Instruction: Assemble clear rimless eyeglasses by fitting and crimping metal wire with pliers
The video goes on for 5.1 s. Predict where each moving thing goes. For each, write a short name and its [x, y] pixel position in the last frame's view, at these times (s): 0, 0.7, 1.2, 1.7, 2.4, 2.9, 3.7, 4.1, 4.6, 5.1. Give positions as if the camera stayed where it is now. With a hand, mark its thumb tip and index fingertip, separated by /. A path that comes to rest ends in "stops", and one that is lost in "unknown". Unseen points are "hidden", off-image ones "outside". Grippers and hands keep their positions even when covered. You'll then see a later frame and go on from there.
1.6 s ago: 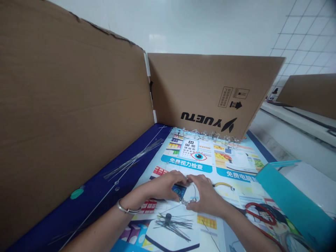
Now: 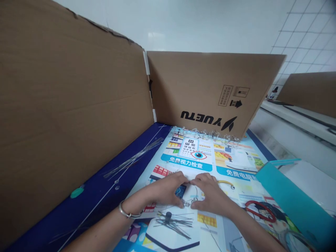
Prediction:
wire loop with clear beads: [189, 202] [188, 201] [188, 196] [183, 178] [193, 182] [188, 180] [185, 181] [185, 181] [185, 181] hidden
yellow-handled pliers: [224, 183] [224, 183] [224, 183] [224, 183] [213, 184] [219, 185] [217, 184] [214, 183] [226, 189] [226, 189]
left hand: [183, 209]/[191, 186] [178, 199]/[183, 195] [182, 200]/[187, 196] [171, 175]/[171, 174] [186, 191]/[191, 174] [184, 183]/[187, 176] [171, 203]/[173, 202] [173, 201]/[172, 204] [178, 196]/[180, 197] [181, 191]/[181, 193]
right hand: [192, 210]/[190, 185] [194, 201]/[194, 195] [195, 195]/[193, 192] [194, 187]/[197, 187] [215, 201]/[208, 176] [225, 188]/[221, 184] [221, 188]/[219, 182] [214, 186]/[214, 183] [192, 197]/[193, 201] [196, 193]/[194, 198]

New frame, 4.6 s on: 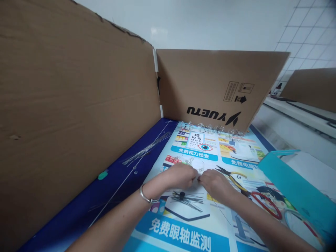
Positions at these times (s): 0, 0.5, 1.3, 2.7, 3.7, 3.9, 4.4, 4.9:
short thin metal wire: [198, 178] [199, 174] [200, 172] [203, 172] stops
left hand: [190, 180]/[191, 181] [192, 175]/[192, 178] [194, 175]/[194, 177] [197, 177]/[197, 178] [195, 174]/[197, 174] [195, 171]/[197, 173] [198, 170]/[200, 171] [201, 170]/[200, 171]
right hand: [202, 181]/[203, 185] [205, 178]/[203, 182] [207, 179]/[203, 181] [208, 177]/[204, 181] [208, 173]/[203, 175] [208, 173]/[203, 174] [205, 173]/[203, 171] [203, 172]/[204, 171]

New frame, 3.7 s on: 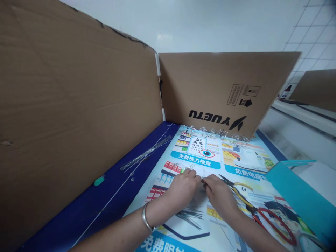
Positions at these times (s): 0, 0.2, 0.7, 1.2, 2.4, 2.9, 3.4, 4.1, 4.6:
left hand: [194, 183]/[197, 184] [194, 181]/[196, 183] [198, 179]/[200, 181] [201, 180]/[200, 181] [201, 180]/[199, 181] [203, 180]/[200, 181] [203, 179]/[200, 181] [200, 176]/[198, 180] [201, 184]/[197, 184]

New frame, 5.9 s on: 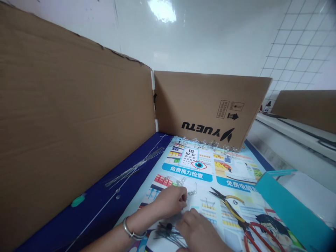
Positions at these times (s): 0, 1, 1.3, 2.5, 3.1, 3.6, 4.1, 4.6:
short thin metal wire: [187, 201] [187, 208] [186, 213] [190, 207] [191, 203] [191, 198] [192, 195] [193, 195]
bunch of short metal wires: [169, 235] [174, 246] stops
left hand: [182, 204]/[184, 202] [181, 214]/[182, 220] unknown
right hand: outside/[179, 231] [189, 246]/[184, 248] [193, 235]/[187, 235] [200, 224]/[195, 221] [201, 211]/[195, 212] [196, 204]/[196, 203] [193, 198]/[196, 198] [194, 195]/[196, 197]

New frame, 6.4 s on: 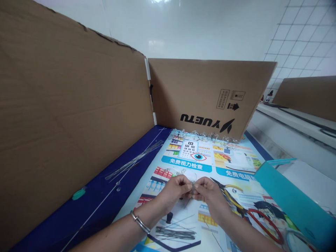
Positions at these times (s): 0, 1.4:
short thin metal wire: [193, 185] [187, 195]
left hand: [194, 185]/[190, 188] [178, 197]/[180, 198]
right hand: [196, 183]/[197, 187] [197, 220]/[193, 222]

